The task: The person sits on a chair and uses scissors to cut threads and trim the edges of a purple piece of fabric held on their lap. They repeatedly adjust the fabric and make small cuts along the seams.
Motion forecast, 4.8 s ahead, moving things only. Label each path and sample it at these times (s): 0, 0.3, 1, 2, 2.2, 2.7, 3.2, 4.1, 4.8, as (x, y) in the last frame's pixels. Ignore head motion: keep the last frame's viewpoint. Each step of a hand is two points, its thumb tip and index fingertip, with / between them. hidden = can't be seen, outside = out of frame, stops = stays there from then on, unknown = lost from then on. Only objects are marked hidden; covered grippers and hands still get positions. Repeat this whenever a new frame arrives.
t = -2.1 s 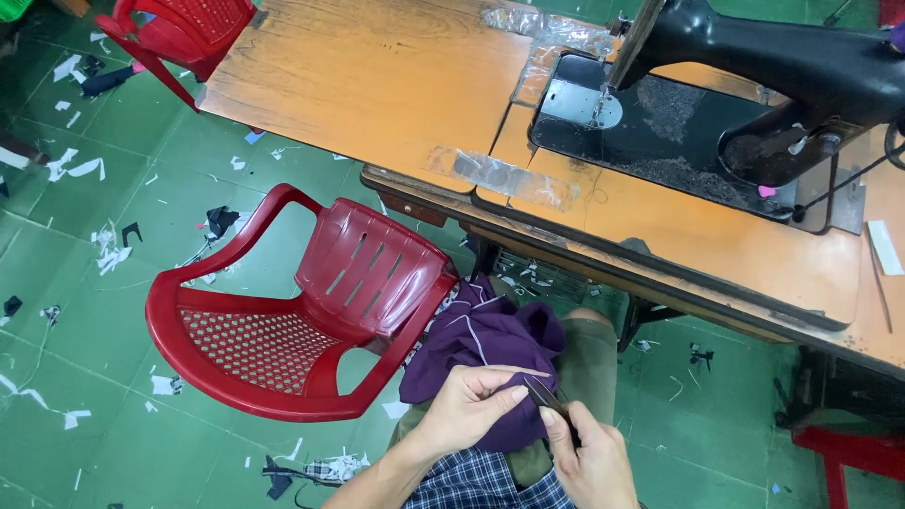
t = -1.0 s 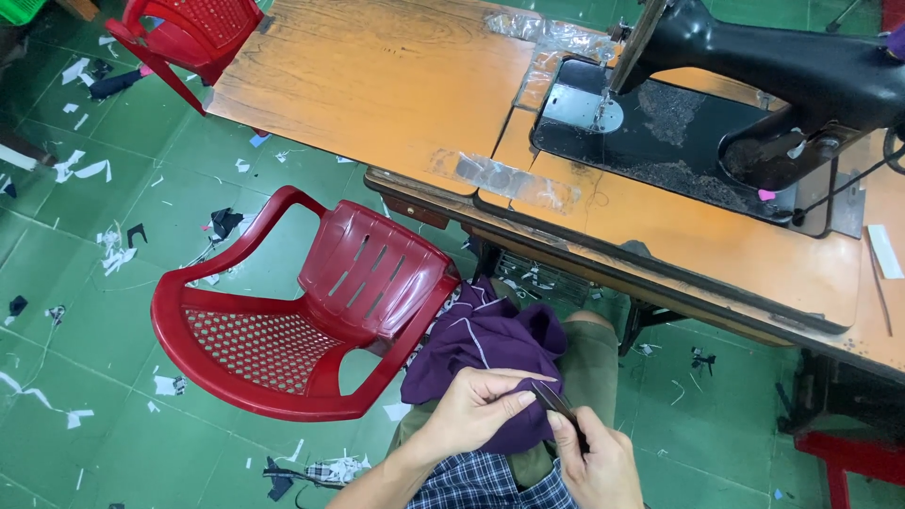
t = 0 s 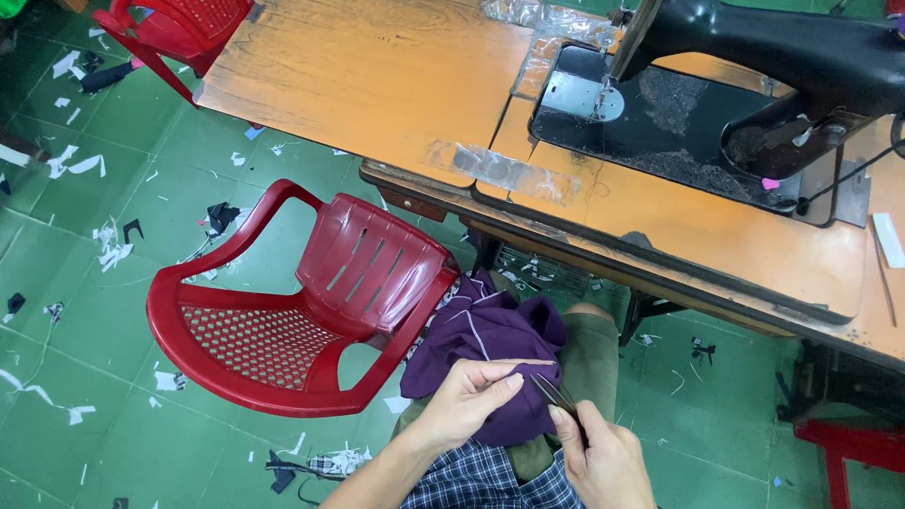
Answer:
large dark metal scissors: (570, 411) (570, 412) (571, 413) (573, 415) (573, 415) (569, 425) (570, 422) (606, 425) (597, 410)
left hand: (524, 380)/(546, 366) (527, 380)/(549, 365) (527, 379)/(549, 366) (530, 384)/(554, 373) (526, 383)/(550, 374) (522, 389)/(533, 384) (494, 403)/(495, 394) (521, 373)/(545, 382) (508, 371)/(526, 400)
right hand: (556, 419)/(576, 436) (556, 418)/(578, 437) (556, 419)/(578, 437) (560, 421)/(582, 442) (558, 421)/(579, 444) (555, 431)/(572, 448) (554, 425)/(571, 450) (563, 412)/(581, 377) (562, 398)/(558, 378)

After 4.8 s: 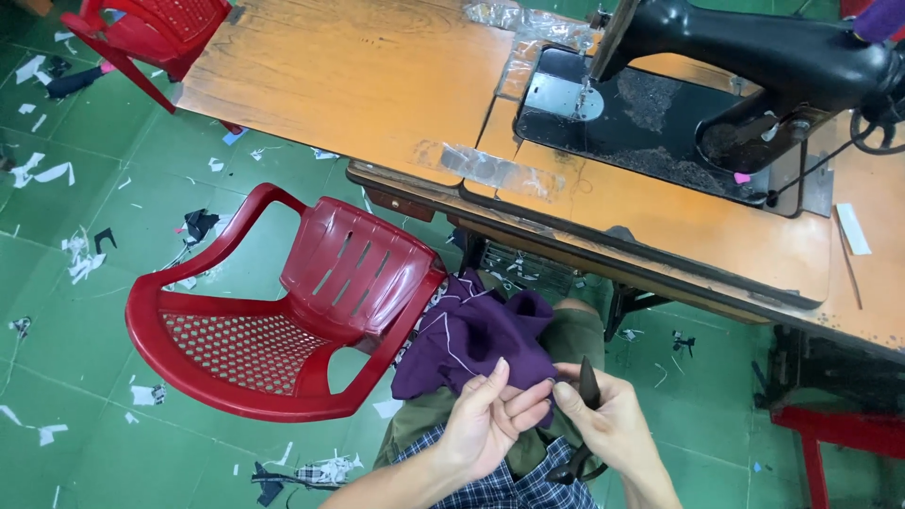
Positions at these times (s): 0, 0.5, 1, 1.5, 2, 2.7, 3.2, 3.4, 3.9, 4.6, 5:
large dark metal scissors: (590, 399) (581, 398) (570, 403) (577, 401) (571, 398) (575, 394) (570, 389) (570, 389) (574, 397) stops
left hand: (502, 364)/(520, 391) (509, 346)/(528, 365) (510, 344)/(529, 382) (521, 350)/(527, 370) (517, 348)/(542, 376) (504, 334)/(497, 351) (512, 337)/(519, 359) (510, 337)/(518, 369) (512, 340)/(511, 364) (525, 344)/(536, 365) (531, 347)/(539, 397)
right hand: (556, 388)/(550, 370) (589, 403)/(566, 406) (566, 407)/(561, 427) (570, 406)/(564, 415) (564, 406)/(565, 425) (565, 396)/(557, 405) (559, 391)/(568, 417) (560, 391)/(568, 417) (563, 397)/(563, 428) stops

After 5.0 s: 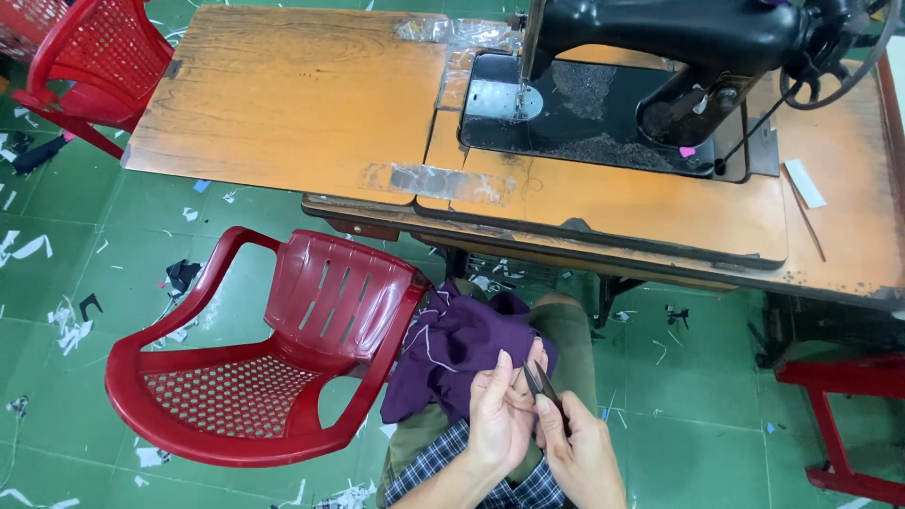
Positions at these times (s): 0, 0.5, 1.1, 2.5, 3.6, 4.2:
left hand: (502, 354)/(515, 403) (500, 356)/(524, 400) (500, 359)/(539, 366) (510, 362)/(521, 409) (518, 368)/(506, 417) (518, 365)/(508, 410)
right hand: (539, 402)/(545, 433) (538, 403)/(544, 435) (537, 403)/(544, 432) (535, 405)/(535, 428) (548, 410)/(554, 410) (547, 407)/(551, 420)

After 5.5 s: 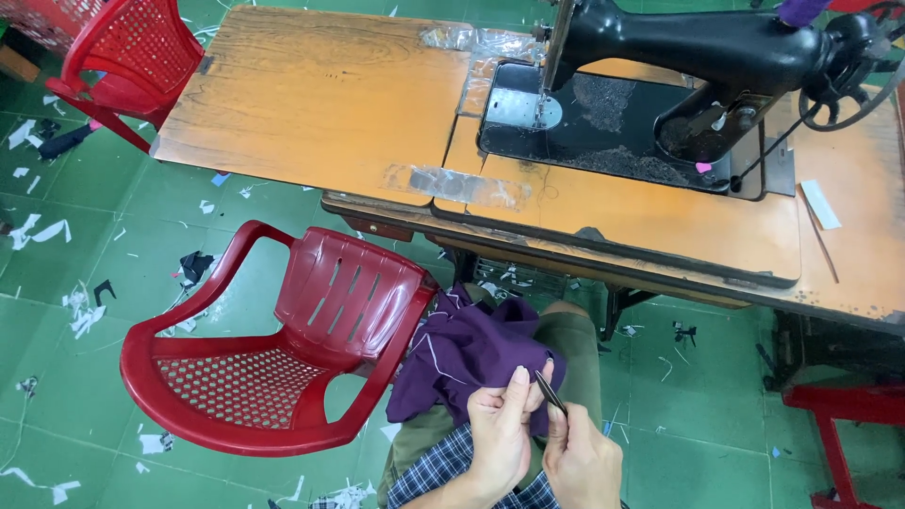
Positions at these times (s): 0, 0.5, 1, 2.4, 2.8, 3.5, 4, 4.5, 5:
purple fabric garment with white piping: (471, 353) (473, 352) (476, 354) (473, 374) (461, 353) (463, 359) (453, 379) (478, 362) (466, 393)
large dark metal scissors: (560, 406) (580, 406) (574, 410) (554, 285) (592, 183) (593, 190) (598, 192) (603, 188) (589, 178)
left hand: (522, 369)/(516, 414) (510, 365)/(538, 399) (533, 374)/(516, 417) (452, 366)/(445, 362) (440, 358)/(447, 355) (439, 339)/(453, 326) (451, 341)/(462, 337) (468, 352)/(473, 357) (492, 366)/(493, 370)
right hand: (556, 414)/(562, 414) (575, 415)/(574, 414) (563, 417)/(574, 437) (552, 288)/(558, 280) (513, 166)/(523, 156) (525, 194)/(530, 178) (472, 348)/(472, 355) (544, 182)/(557, 153) (562, 179)/(582, 162)

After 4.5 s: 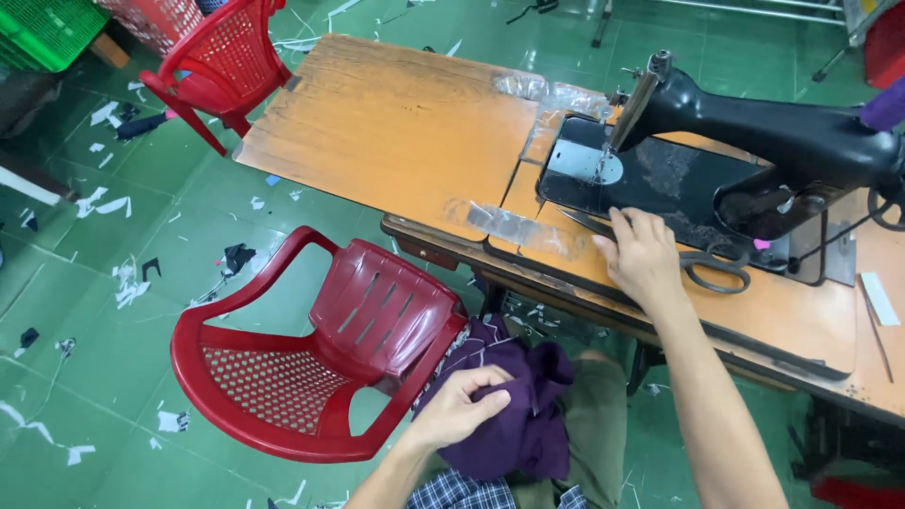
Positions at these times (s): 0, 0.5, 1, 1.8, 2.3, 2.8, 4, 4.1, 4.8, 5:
purple fabric garment with white piping: (518, 407) (501, 435) (501, 463) (490, 409) (493, 412) (494, 406) (496, 395) stops
large dark metal scissors: (662, 254) (648, 241) (591, 437) (582, 455) (590, 457) (580, 448) (563, 470) (563, 469) (581, 460) (567, 470)
left hand: (510, 395)/(512, 400) (531, 413)/(530, 417) (527, 444)/(548, 442) (538, 456)/(531, 458) (540, 459)/(543, 460) (528, 448)/(531, 451) (530, 431)/(537, 432) (530, 432)/(537, 434) (534, 442)/(542, 443) (525, 431)/(533, 426)
right hand: (599, 237)/(615, 210) (616, 236)/(639, 222) (553, 431)/(539, 407) (545, 445)/(541, 446) (549, 449)/(546, 447) (546, 432)/(546, 431) (548, 472)/(540, 485) (549, 473)/(540, 486) (567, 466)/(556, 481) (551, 472)/(553, 496)

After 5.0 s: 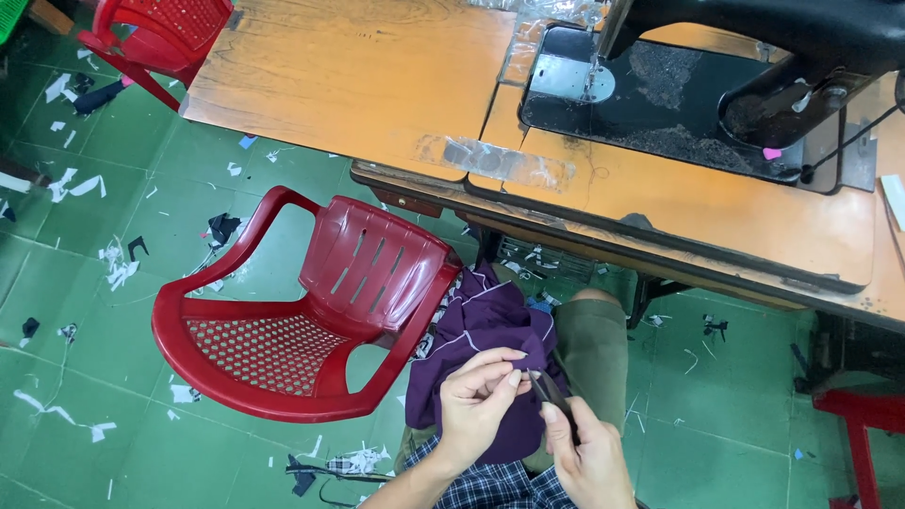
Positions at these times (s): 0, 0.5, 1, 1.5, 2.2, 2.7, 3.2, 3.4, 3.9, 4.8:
left hand: (517, 374)/(525, 369) (519, 377)/(527, 374) (518, 380)/(525, 380) (500, 378)/(502, 376) (508, 382)/(508, 375) (513, 385)/(513, 382) (510, 379)/(517, 361) (505, 374)/(517, 359) (508, 376)/(520, 360) (511, 380)/(526, 367)

